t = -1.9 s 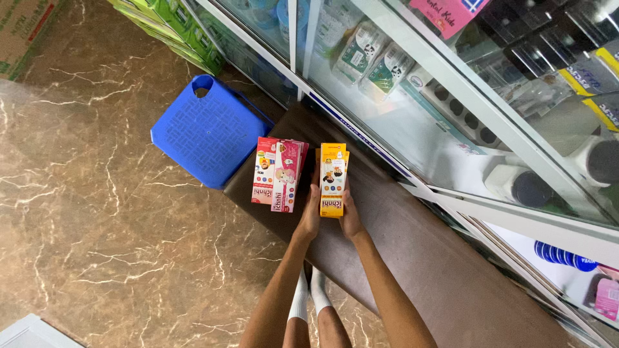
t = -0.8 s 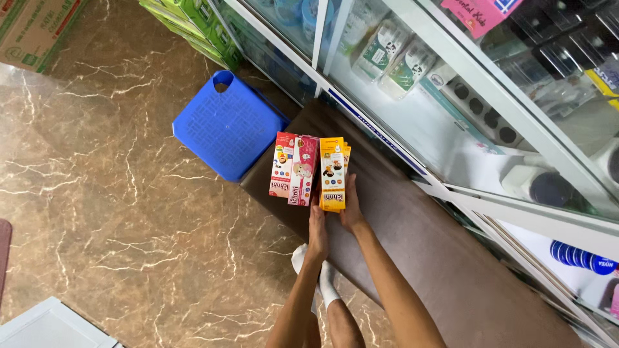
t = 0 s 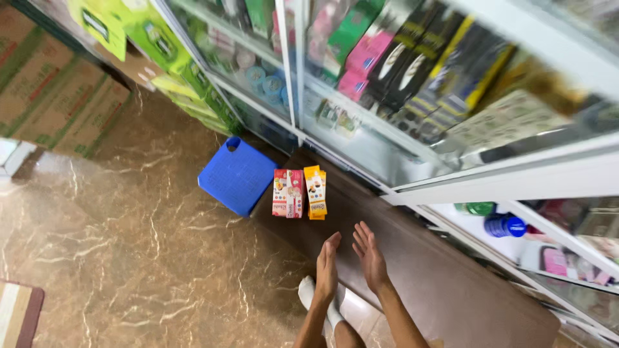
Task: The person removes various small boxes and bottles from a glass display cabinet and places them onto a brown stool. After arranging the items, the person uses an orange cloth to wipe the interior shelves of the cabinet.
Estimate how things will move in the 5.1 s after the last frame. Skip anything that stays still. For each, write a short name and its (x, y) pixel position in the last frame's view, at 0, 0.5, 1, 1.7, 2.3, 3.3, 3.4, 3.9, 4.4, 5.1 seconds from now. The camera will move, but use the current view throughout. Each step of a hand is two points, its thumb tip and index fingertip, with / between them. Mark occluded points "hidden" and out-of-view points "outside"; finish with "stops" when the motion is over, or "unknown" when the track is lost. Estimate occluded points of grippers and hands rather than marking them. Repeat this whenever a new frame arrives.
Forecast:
green toothbrush pack: hidden hidden hidden hidden outside (388, 247) (371, 241) (338, 206) (331, 200) (325, 193)
left hand: (328, 246)/(336, 236) (378, 227)/(386, 208) (596, 263)/(583, 233) outside outside (367, 287)/(364, 273) (351, 278)/(349, 268) (322, 243)/(322, 234) (312, 236)/(311, 232) (303, 228)/(304, 224)
right hand: (374, 237)/(362, 224) (475, 256)/(455, 226) (613, 242)/(617, 218) outside outside (379, 284)/(385, 275) (358, 277)/(367, 266) (322, 238)/(335, 225) (320, 215)/(332, 211) (319, 204)/(323, 200)

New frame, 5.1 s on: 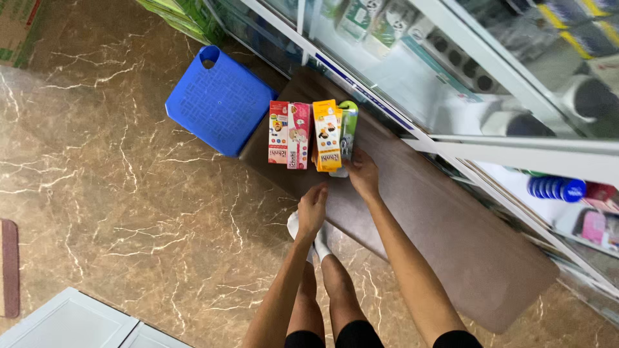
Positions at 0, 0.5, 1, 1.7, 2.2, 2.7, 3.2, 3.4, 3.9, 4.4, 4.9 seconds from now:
green toothbrush pack: (346, 137) (345, 160) stops
small white and brown boxes: hidden hidden hidden outside outside outside outside outside (549, 279) (426, 221) (392, 172)
left hand: (324, 190)/(322, 184) (366, 173)/(367, 148) (520, 237)/(510, 188) outside outside outside outside outside (555, 296)/(522, 265) (427, 234)/(413, 217) (389, 177)/(379, 167)
right hand: (343, 158)/(348, 151) (434, 168)/(421, 146) outside/(599, 223) outside outside outside outside outside (560, 284)/(520, 261) (437, 229)/(421, 217) (402, 179)/(390, 174)

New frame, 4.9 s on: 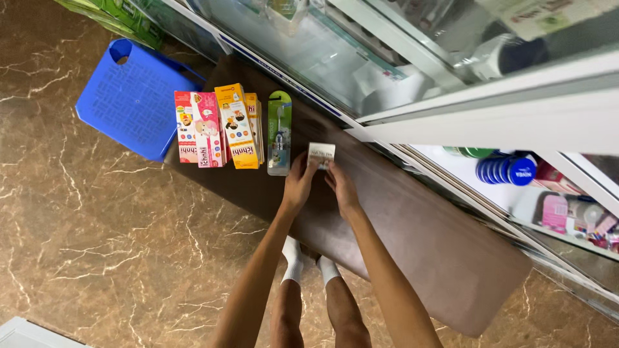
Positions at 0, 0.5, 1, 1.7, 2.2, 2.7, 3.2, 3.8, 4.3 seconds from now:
small white and brown boxes: (321, 156) (314, 139) (308, 148) stops
left hand: (313, 161)/(308, 152) (309, 145)/(299, 137) (307, 163)/(293, 148) (583, 275)/(568, 241) outside outside outside outside outside
right hand: (334, 164)/(327, 160) (326, 145)/(321, 143) (339, 158)/(337, 145) outside/(600, 213) outside outside (615, 231)/outside outside outside

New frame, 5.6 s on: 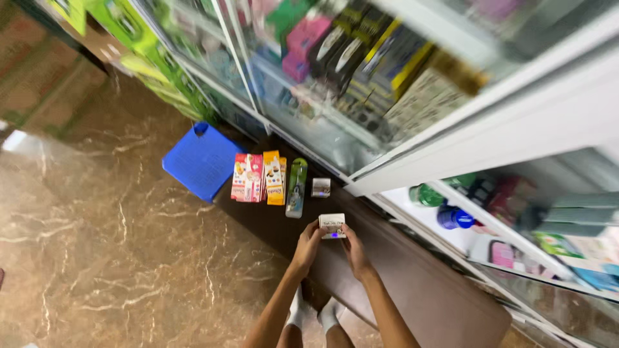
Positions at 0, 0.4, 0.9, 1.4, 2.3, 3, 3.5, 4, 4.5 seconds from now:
small white and brown boxes: (332, 226) (320, 216) (321, 212) (320, 200) (314, 203) stops
green and white Midkid boxes: (606, 242) (606, 242) (606, 242) (606, 242) (606, 242) (606, 242) (606, 242) (606, 242) (589, 240)
left hand: (322, 229)/(321, 220) (311, 215)/(307, 206) (312, 208)/(308, 198) (313, 199)/(306, 188) (310, 187)/(310, 177) (408, 195)/(414, 173) (526, 264)/(512, 222) (511, 238)/(518, 202) (508, 233)/(520, 203)
right hand: (347, 227)/(338, 222) (332, 217)/(324, 215) (332, 210)/(326, 209) (326, 199)/(328, 197) (344, 188)/(336, 180) (471, 203)/(457, 181) (530, 261)/(523, 242) (506, 265)/(514, 241) (515, 256)/(523, 237)

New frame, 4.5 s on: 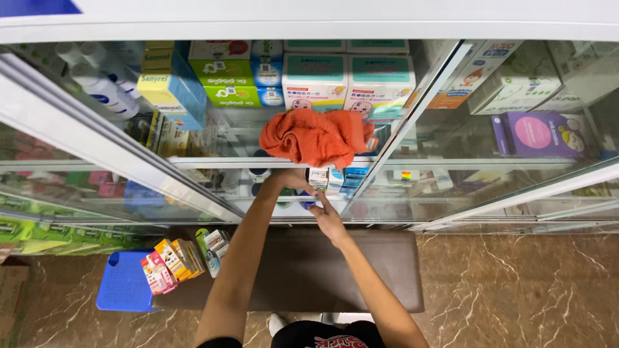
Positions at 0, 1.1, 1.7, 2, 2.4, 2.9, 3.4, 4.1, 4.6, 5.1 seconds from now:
green and white Midkid boxes: (318, 179) (284, 195) (244, 254) (223, 274) (214, 279) (217, 288) (232, 277) (242, 270) (232, 281) (232, 281)
left hand: (311, 194)/(314, 169) (285, 206)/(276, 170) (249, 255)/(253, 231) (223, 272)/(228, 253) (212, 289)/(215, 270) (222, 300)/(217, 281) (236, 287)/(232, 276) (245, 278)/(239, 273) (218, 274)/(210, 270) (203, 254)/(198, 243)
right hand: (311, 208)/(319, 190) (296, 211)/(307, 199) (260, 256)/(261, 231) (240, 274)/(242, 252) (233, 277)/(235, 260) (228, 290)/(229, 274) (239, 282)/(239, 270) (243, 274)/(245, 264) (232, 270)/(238, 259) (220, 250)/(219, 241)

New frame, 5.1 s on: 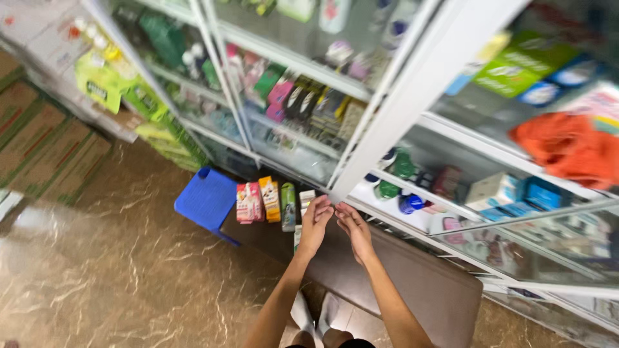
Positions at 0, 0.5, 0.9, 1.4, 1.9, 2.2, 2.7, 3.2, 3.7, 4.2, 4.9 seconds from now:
white and teal box: (493, 190) (493, 190) (493, 190) (498, 199) (504, 196) (474, 201) (411, 218) (344, 236) (335, 242) (343, 240) (345, 241)
left hand: (330, 207)/(326, 195) (422, 217)/(420, 202) (476, 221)/(464, 190) (493, 215)/(508, 176) (498, 213)/(514, 180) (488, 221)/(496, 184) (419, 227)/(419, 188) (326, 218)/(316, 207) (308, 238)/(298, 232) (338, 243)/(330, 240) (339, 244)/(333, 244)
right hand: (344, 212)/(341, 203) (440, 223)/(442, 207) (473, 230)/(475, 216) (477, 230)/(480, 217) (475, 234)/(479, 217) (461, 227)/(479, 211) (407, 236)/(411, 198) (342, 244)/(348, 219) (332, 246)/(339, 231) (341, 246)/(347, 235) (342, 246)/(347, 240)

